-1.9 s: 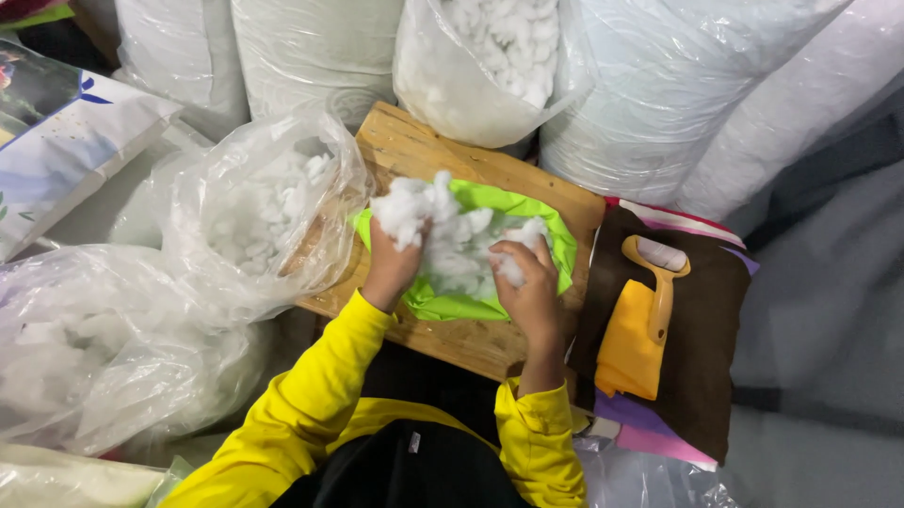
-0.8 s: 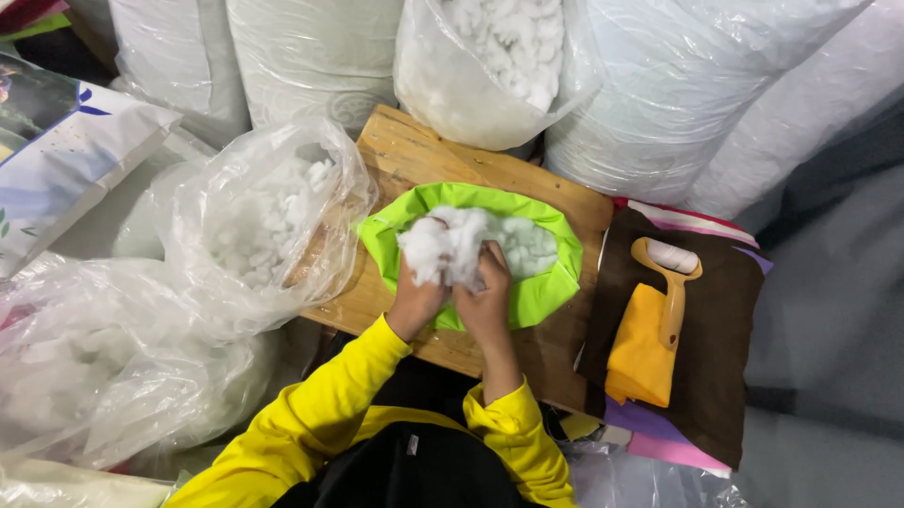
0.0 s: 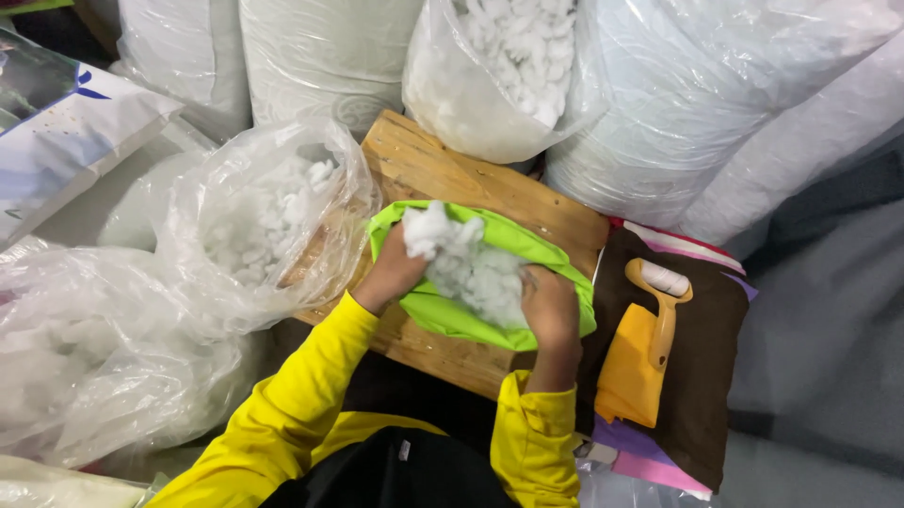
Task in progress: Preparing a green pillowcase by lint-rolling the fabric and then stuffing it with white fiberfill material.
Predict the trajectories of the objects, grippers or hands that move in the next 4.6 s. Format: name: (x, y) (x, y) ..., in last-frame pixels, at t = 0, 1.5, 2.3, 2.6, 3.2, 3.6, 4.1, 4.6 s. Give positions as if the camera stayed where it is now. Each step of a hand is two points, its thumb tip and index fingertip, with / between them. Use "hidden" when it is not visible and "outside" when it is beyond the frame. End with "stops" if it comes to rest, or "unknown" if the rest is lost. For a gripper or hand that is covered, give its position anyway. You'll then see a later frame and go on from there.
clump of white fiberfill: (441, 236) (468, 263) (487, 283) (496, 270) hidden hidden hidden hidden
left hand: (441, 251)/(433, 214) (464, 275)/(465, 228) (476, 294)/(475, 269) (475, 265)/(485, 253) (464, 295)/(497, 248) (447, 262)/(447, 255) (470, 303)/(484, 258) (474, 309)/(493, 265)
right hand: (526, 285)/(524, 271) (471, 290)/(494, 266) (495, 288)/(506, 278) (494, 285)/(500, 255) (499, 275)/(513, 265) (503, 260)/(514, 253) (524, 296)/(519, 282) (500, 305)/(502, 276)

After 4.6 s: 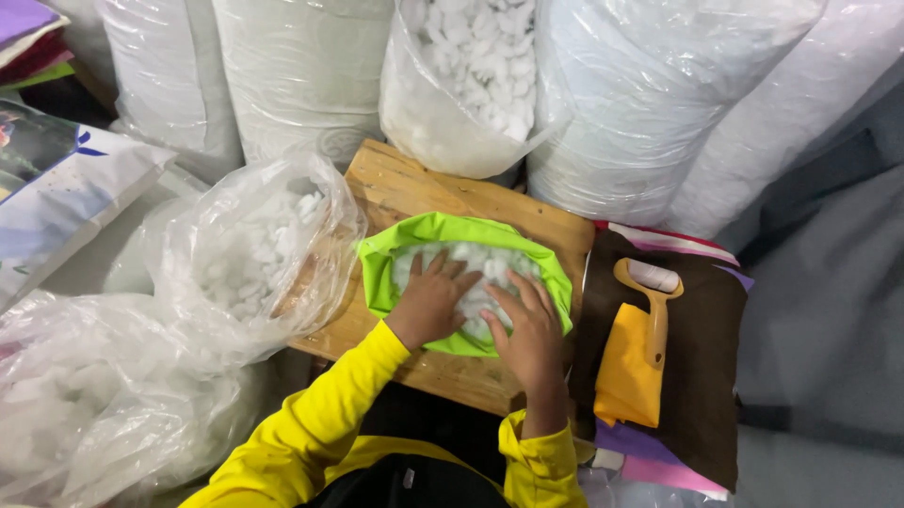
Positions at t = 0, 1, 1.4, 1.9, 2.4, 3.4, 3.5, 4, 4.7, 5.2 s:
green pillowcase: (466, 284) (469, 279) (480, 283) (472, 297) (458, 266) stops
left hand: (462, 320)/(477, 275) (403, 262)/(388, 248) (385, 254)/(392, 232) (390, 265)/(382, 232) (441, 317)/(435, 286) (429, 321)/(437, 303) (427, 317)/(433, 297) (430, 322)/(438, 268) (419, 270)/(428, 238) (452, 256)/(453, 241)
right hand: (485, 313)/(485, 285) (557, 291)/(563, 276) (602, 299)/(600, 283) (590, 306)/(587, 292) (508, 321)/(503, 291) (486, 328)/(474, 312) (488, 322)/(473, 305) (471, 319)/(474, 286) (482, 287)/(468, 268) (510, 65)/(514, 32)

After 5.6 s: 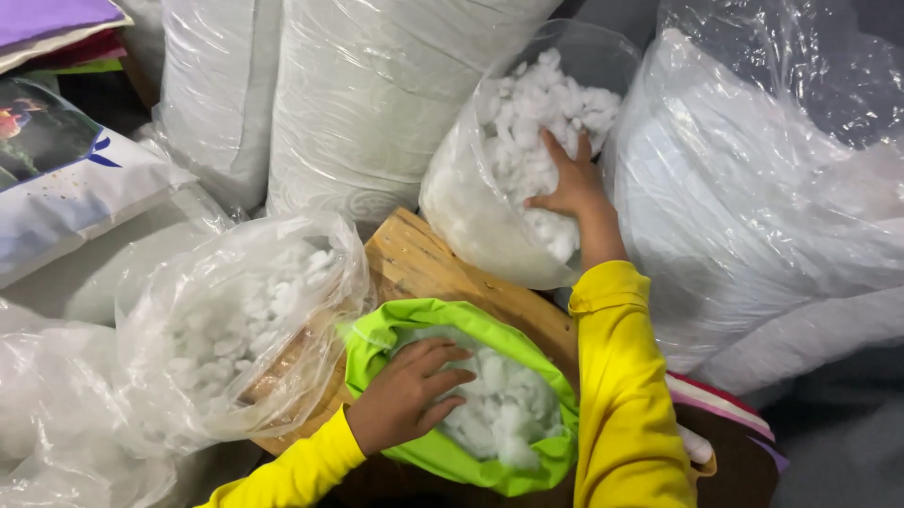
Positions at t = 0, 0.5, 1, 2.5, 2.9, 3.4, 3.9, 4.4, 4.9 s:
large clump of white fiberfill: (548, 148) (555, 175) (673, 164) (405, 390) (448, 372) (404, 380) (448, 410) (400, 366) (408, 381)
left hand: (464, 398)/(471, 378) (459, 423)/(468, 400) (428, 487)/(445, 459) (399, 380)/(390, 362) (453, 381)/(440, 359) (414, 372)/(403, 371) (452, 412)/(458, 398) (398, 363)/(402, 349) (393, 369)/(405, 374)
right hand: (526, 205)/(548, 133) (572, 211)/(566, 173) (668, 212)/(716, 191) (465, 471)/(514, 423) (487, 418)/(477, 405) (487, 437)/(474, 430) (430, 464)/(454, 442) (510, 421)/(501, 394) (463, 418)/(474, 397)

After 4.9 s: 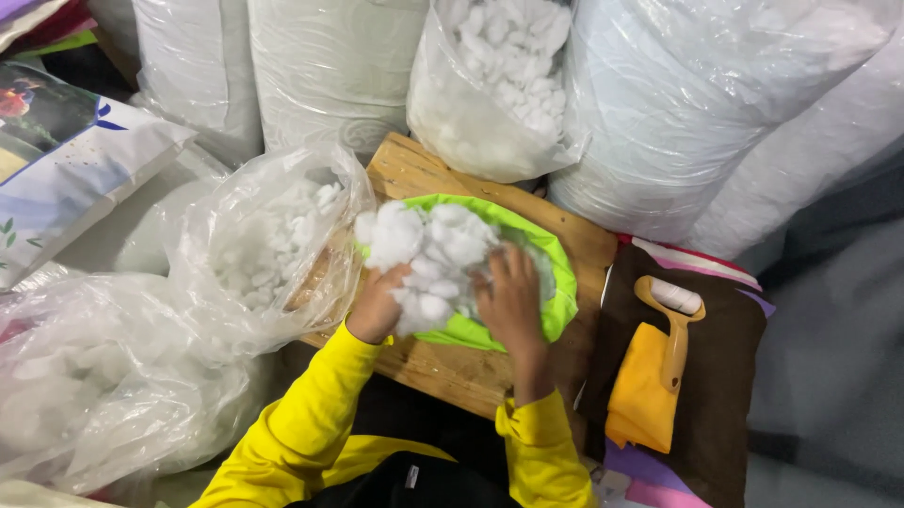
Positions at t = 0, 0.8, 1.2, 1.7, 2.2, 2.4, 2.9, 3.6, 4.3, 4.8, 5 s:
green pillowcase: (475, 271) (475, 271) (475, 271) (475, 271) (475, 271) (475, 271) (475, 271) (475, 271) (475, 271) (504, 308) (511, 320)
large clump of white fiberfill: (427, 258) (448, 253) (465, 264) (461, 270) (482, 271) hidden hidden hidden hidden hidden hidden
left hand: (412, 251)/(423, 257) (432, 271)/(438, 253) (445, 270)/(451, 244) (465, 273)/(462, 238) (464, 284)/(481, 249) (442, 265)/(447, 235) (460, 279)/(470, 260) (462, 316)/(462, 291) (476, 339)/(488, 305) (432, 296)/(412, 258) (425, 311)/(407, 256)
right hand: (478, 282)/(485, 264) (504, 290)/(515, 289) (482, 288)/(488, 251) (481, 280)/(472, 257) (472, 287)/(481, 281) (480, 289)/(489, 274) (468, 292)/(470, 270) (491, 270)/(497, 250) (569, 343)/(567, 323) (583, 364)/(586, 344) (603, 368)/(618, 352)

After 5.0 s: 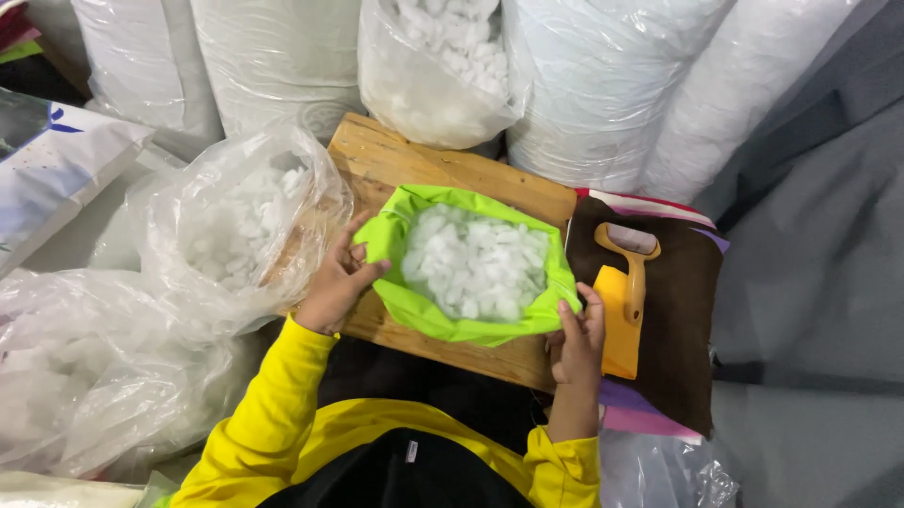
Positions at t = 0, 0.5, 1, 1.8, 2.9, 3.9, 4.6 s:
green pillowcase: (472, 264) (472, 278) (461, 276) (461, 276) (474, 266) (458, 246) (462, 227)
left hand: (390, 263)/(369, 215) (400, 278)/(389, 233) (413, 235)/(416, 232) (452, 289)/(469, 270) (401, 236)/(406, 244) (409, 211)/(389, 187) (371, 174)/(381, 151)
right hand: (563, 300)/(577, 287) (560, 304)/(570, 283) (505, 282)/(499, 277) (493, 297)/(489, 286) (575, 287)/(570, 273) (577, 212)/(571, 204) (577, 199)/(570, 188)

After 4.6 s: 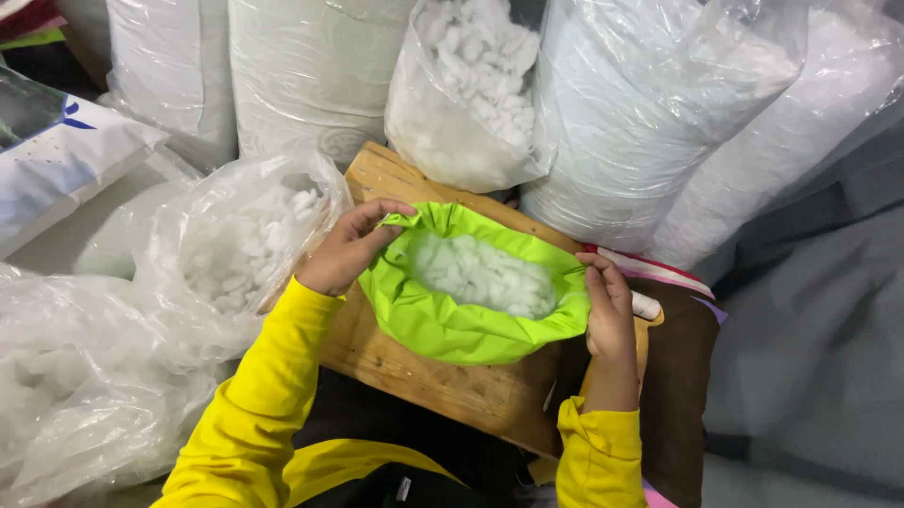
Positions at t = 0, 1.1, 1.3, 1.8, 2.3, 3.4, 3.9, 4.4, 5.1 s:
small clump of white fiberfill: hidden (484, 104) (488, 124) (573, 64) (509, 235) (480, 271) (483, 261) (501, 270) hidden
left hand: (398, 225)/(411, 203) (382, 179)/(407, 166) (427, 213)/(437, 189) (459, 251)/(461, 201) (516, 278)/(529, 224) (457, 285)/(472, 255) (472, 272)/(479, 223) (479, 314)/(515, 251) (440, 284)/(466, 260)
right hand: (595, 269)/(588, 257) (482, 136)/(480, 84) (495, 139)/(484, 111) (562, 99)/(568, 74) (516, 272)/(501, 243) (510, 291)/(507, 284) (490, 302)/(501, 257) (510, 292)/(519, 263) (467, 298)/(466, 289)

